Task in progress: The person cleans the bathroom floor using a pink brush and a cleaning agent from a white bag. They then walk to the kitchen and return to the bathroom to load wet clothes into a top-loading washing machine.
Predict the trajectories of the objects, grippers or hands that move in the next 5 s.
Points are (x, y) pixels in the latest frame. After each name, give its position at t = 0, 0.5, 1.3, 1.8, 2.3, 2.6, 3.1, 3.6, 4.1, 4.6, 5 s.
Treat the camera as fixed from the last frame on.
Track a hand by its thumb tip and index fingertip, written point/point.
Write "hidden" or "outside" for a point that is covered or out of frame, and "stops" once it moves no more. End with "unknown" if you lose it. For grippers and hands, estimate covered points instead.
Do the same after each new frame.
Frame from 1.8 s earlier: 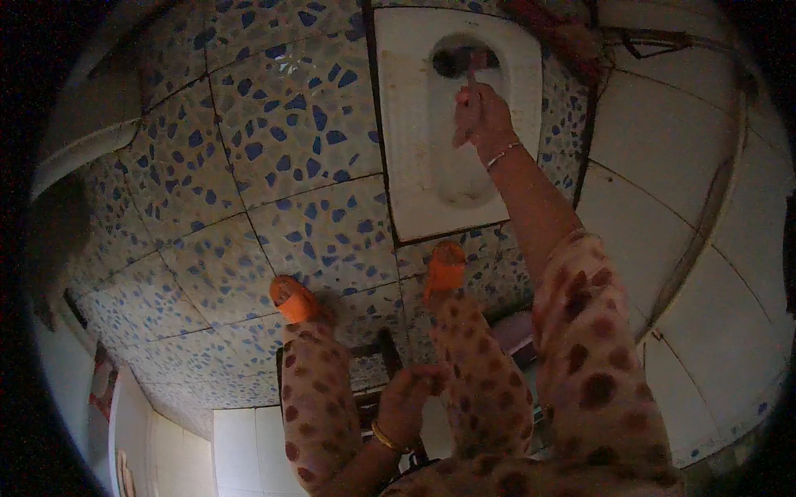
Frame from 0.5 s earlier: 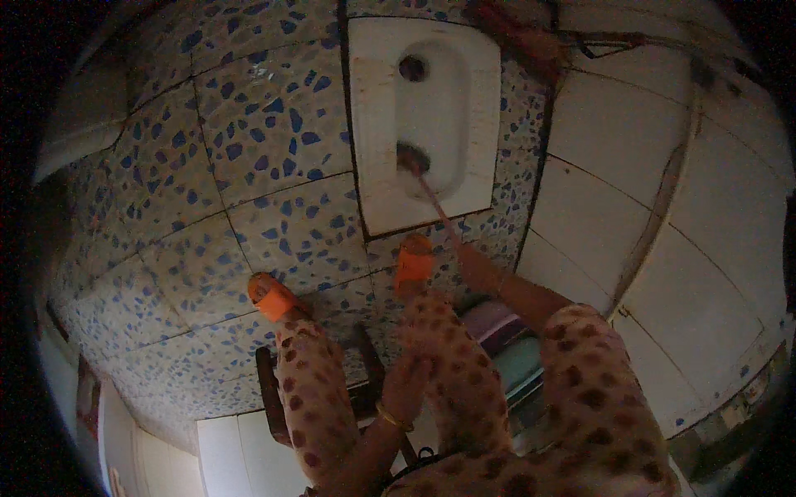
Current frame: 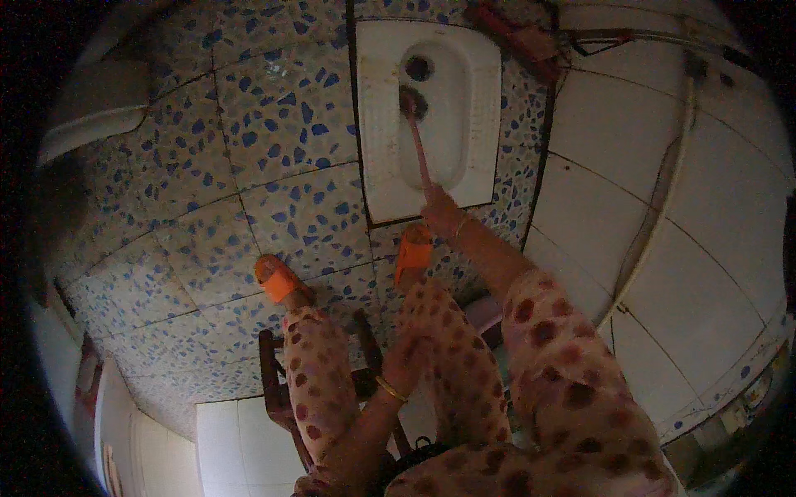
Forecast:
pink long-handled brush: (419, 149) (472, 222) (351, 441) outside hidden outside outside hidden outside outside hidden
left hand: (426, 344)/(431, 335) (428, 384)/(423, 373) outside/(392, 461) outside outside outside outside outside outside outside unknown
right hand: (423, 201)/(419, 200) (474, 282)/(471, 281) (379, 468)/(357, 453) (674, 344)/(651, 328) unknown

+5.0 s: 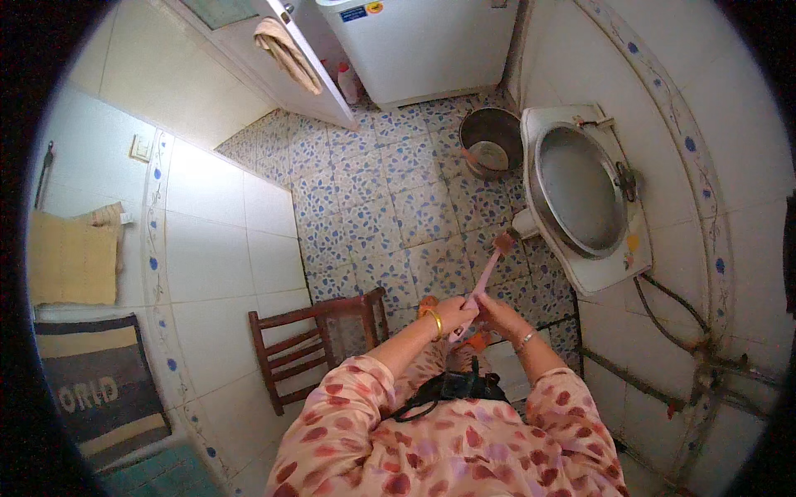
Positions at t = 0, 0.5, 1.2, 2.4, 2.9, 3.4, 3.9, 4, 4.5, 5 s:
pink long-handled brush: (485, 276) (475, 252) (528, 282) (459, 187) (444, 136) (441, 109) (411, 90) (403, 87) (416, 100) (394, 123)
white door with glass panel: (280, 43) (280, 43) (280, 43) (280, 43) outside (214, 44) (194, 93) (192, 99) (197, 134) (197, 134)
left hand: (477, 311)/(465, 314) (352, 277)/(358, 278) (303, 251)/(307, 250) (299, 7)/outside outside (276, 21)/(270, 12) (252, 63)/(245, 57) (254, 63)/(244, 59) (295, 86)/(289, 86) (300, 87)/(293, 94)
right hand: (481, 297)/(473, 310) (484, 279)/(486, 285) (532, 295)/(534, 295) (464, 198)/(470, 204) (453, 141)/(460, 148) (449, 111)/(455, 118) (419, 89)/(427, 97) (413, 87)/(421, 94) (418, 103)/(422, 107) (395, 119)/(397, 121)

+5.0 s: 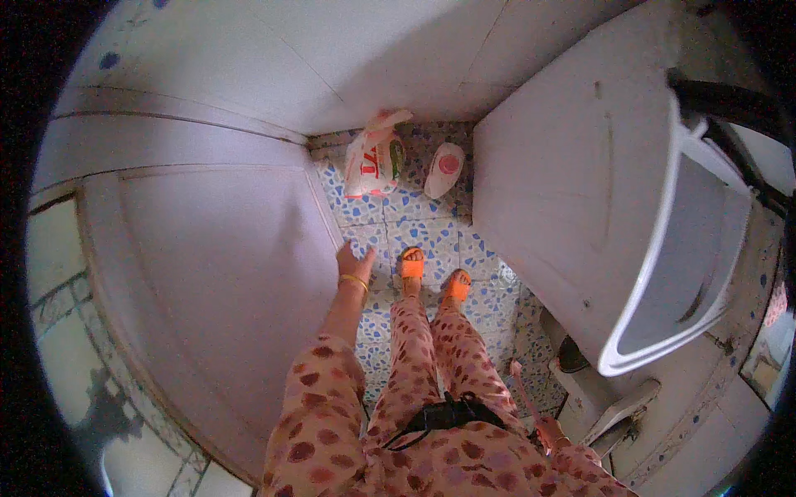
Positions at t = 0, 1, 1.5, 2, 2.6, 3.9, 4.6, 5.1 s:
pink long-handled brush: (527, 400) (531, 388) (520, 371) (498, 347) (500, 425) (551, 481) (563, 492) (557, 486)
white and red detergent bag: (374, 159) (366, 163) (354, 208) (385, 243) (428, 311) (510, 469) (534, 472) (530, 463)
left hand: (376, 248)/(353, 240) (339, 205)/(339, 199) (330, 216)/(330, 209) (348, 258)/(348, 256) (412, 287)/(413, 284) (527, 463)/(526, 462) (534, 474)/(538, 470) (541, 478)/(534, 476)
right hand: (535, 420)/(535, 425) (539, 412)/(541, 419) (529, 401)/(529, 408) (510, 396)/(514, 387) (481, 458)/(488, 451) (497, 496)/(513, 488) outside outside

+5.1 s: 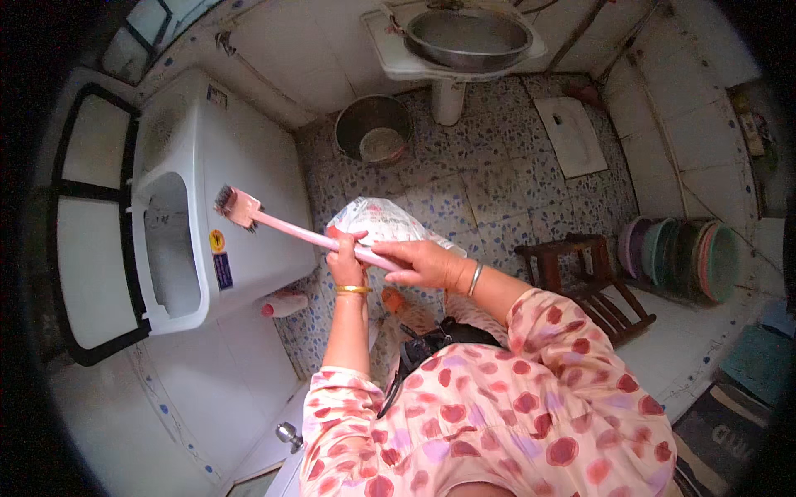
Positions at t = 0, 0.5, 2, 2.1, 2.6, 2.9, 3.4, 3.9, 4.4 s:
pink long-handled brush: (311, 236) (324, 254) (318, 262) (318, 264) (280, 239) (282, 239) (278, 216) (384, 192) (366, 186)
white and red detergent bag: (379, 226) (387, 238) (413, 233) (415, 233) (420, 239) (425, 238) (405, 249) (381, 247) (389, 265)
left hand: (347, 234)/(362, 234) (351, 244)/(364, 244) (356, 277)/(384, 272) (348, 278)/(377, 261) (348, 256)/(359, 261) (356, 264)/(367, 229) (335, 247)/(349, 221) (432, 276)/(439, 271) (408, 260)/(413, 256)
right hand: (392, 279)/(376, 249) (467, 275)/(465, 274) unknown

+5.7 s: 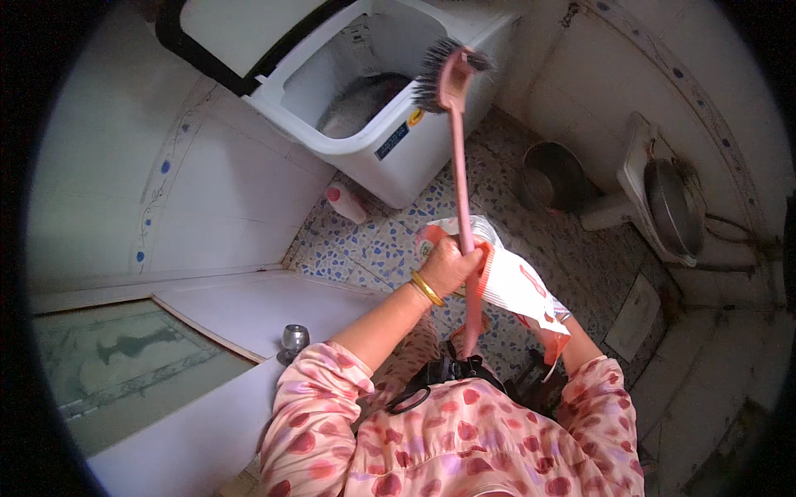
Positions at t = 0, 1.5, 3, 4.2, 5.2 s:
pink long-handled brush: (461, 199) (320, 286) (300, 242) (382, 257) (429, 224)
white and red detergent bag: (498, 273) (375, 285) (352, 235) stops
left hand: (485, 248)/(486, 248) (333, 291)/(337, 291) (313, 233)/(312, 236) (391, 255)/(394, 254) (439, 219)/(442, 222)

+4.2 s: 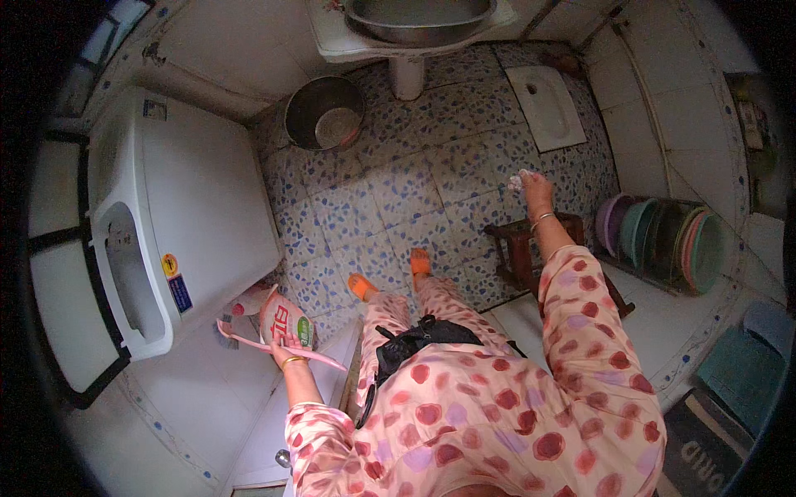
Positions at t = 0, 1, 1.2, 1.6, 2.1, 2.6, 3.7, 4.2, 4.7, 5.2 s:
pink long-handled brush: (271, 348) (269, 291) (265, 280) (264, 259) (285, 103) (416, 15) (551, 28) outside (572, 76) (587, 94)
left hand: (273, 340)/(276, 335) (270, 280)/(275, 276) (267, 271)/(274, 265) (267, 249)/(272, 243) (300, 123)/(294, 117) (409, 42)/(401, 34) (537, 39)/(538, 43) (511, 8)/(511, 12) (549, 80)/(547, 71) (563, 99)/(563, 87)
right hand: (521, 172)/(521, 176) (527, 149)/(532, 147) (539, 144)/(539, 147) (529, 114)/(522, 124) (520, 124)/(519, 131) (533, 139)/(530, 142) (548, 189)/(544, 192) (572, 184)/(567, 184) (559, 153)/(551, 153) (578, 100)/(564, 100)

